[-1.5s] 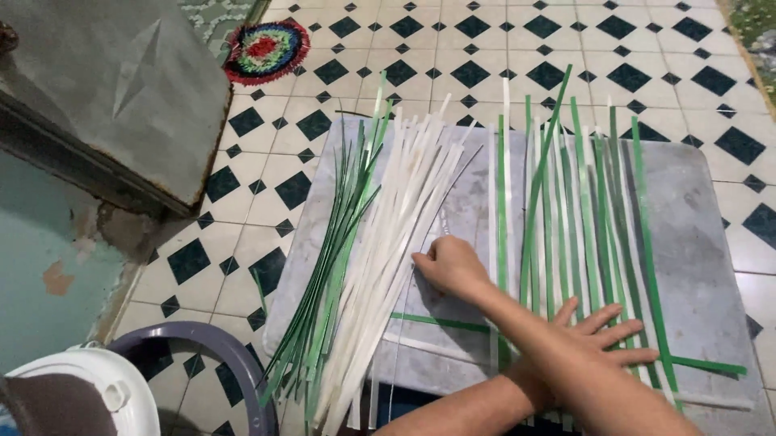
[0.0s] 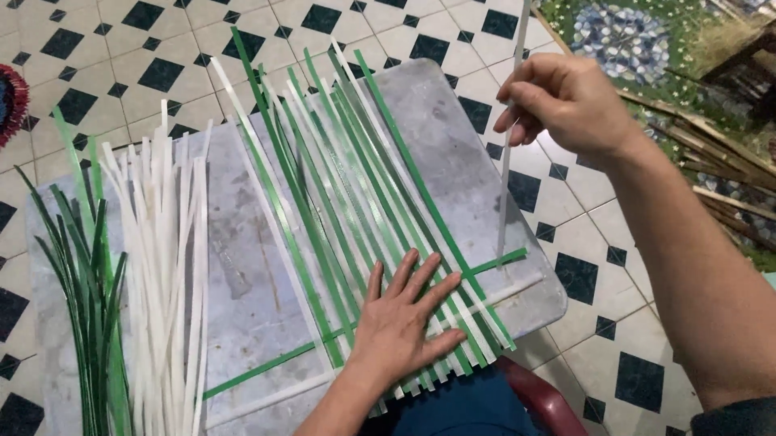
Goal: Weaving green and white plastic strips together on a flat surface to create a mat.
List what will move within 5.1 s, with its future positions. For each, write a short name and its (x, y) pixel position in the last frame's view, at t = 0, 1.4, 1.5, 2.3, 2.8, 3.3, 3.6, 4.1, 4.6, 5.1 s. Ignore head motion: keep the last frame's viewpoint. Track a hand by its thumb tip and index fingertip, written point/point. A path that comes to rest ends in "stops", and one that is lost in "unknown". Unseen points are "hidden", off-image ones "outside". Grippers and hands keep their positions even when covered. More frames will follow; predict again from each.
white plastic strip: (510, 131) (424, 168) (427, 168) (474, 152) (458, 155) (424, 182) (423, 186) (423, 185) (412, 190) (410, 189)
right hand: (510, 91)/(500, 100) (431, 194)/(439, 201) (433, 182)/(439, 189) (465, 126)/(463, 137) (450, 143)/(453, 152) (430, 185)/(440, 195) (423, 184)/(434, 180) (505, 287)/(525, 285) (531, 269)/(542, 275) (534, 270)/(535, 266)

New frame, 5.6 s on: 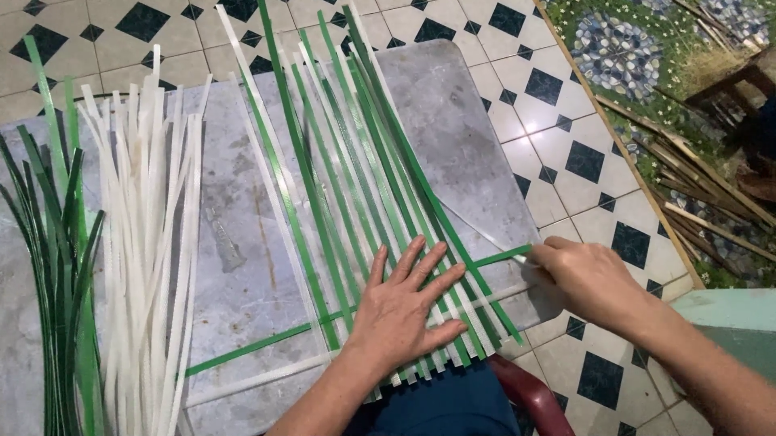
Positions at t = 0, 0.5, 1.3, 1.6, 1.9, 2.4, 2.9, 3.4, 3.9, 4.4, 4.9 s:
green plastic strip: (430, 199) (430, 199) (421, 194) (423, 192) (434, 188) (432, 177) (433, 183) (439, 185) (437, 182) (432, 180) (439, 181)
right hand: (529, 268)/(536, 265) (507, 295)/(509, 289) (493, 302)/(494, 298) (516, 321)/(527, 328) (505, 341)/(514, 341) (503, 338)/(503, 326) (508, 322)/(512, 345) (505, 329)/(512, 353) (478, 256)/(460, 216) (462, 247)/(442, 213) (457, 249)/(442, 217)

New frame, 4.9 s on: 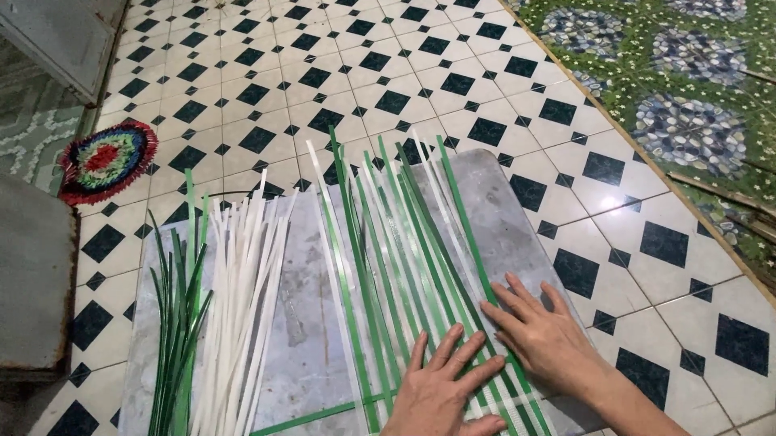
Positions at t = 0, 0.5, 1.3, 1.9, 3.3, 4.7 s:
right hand: (497, 337)/(481, 304) (495, 337)/(484, 302) (499, 339)/(479, 306) (499, 341)/(482, 307) outside outside

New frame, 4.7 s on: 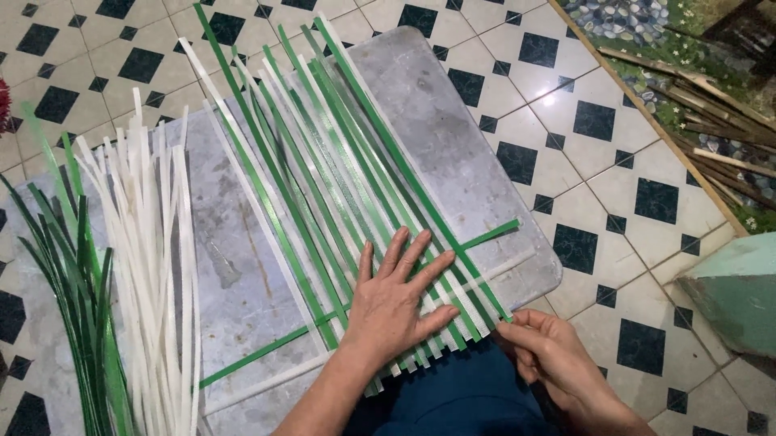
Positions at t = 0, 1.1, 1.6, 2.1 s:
right hand: (499, 324)/(509, 332) (506, 320)/(509, 332) (515, 309)/(511, 323) (511, 312)/(511, 328)

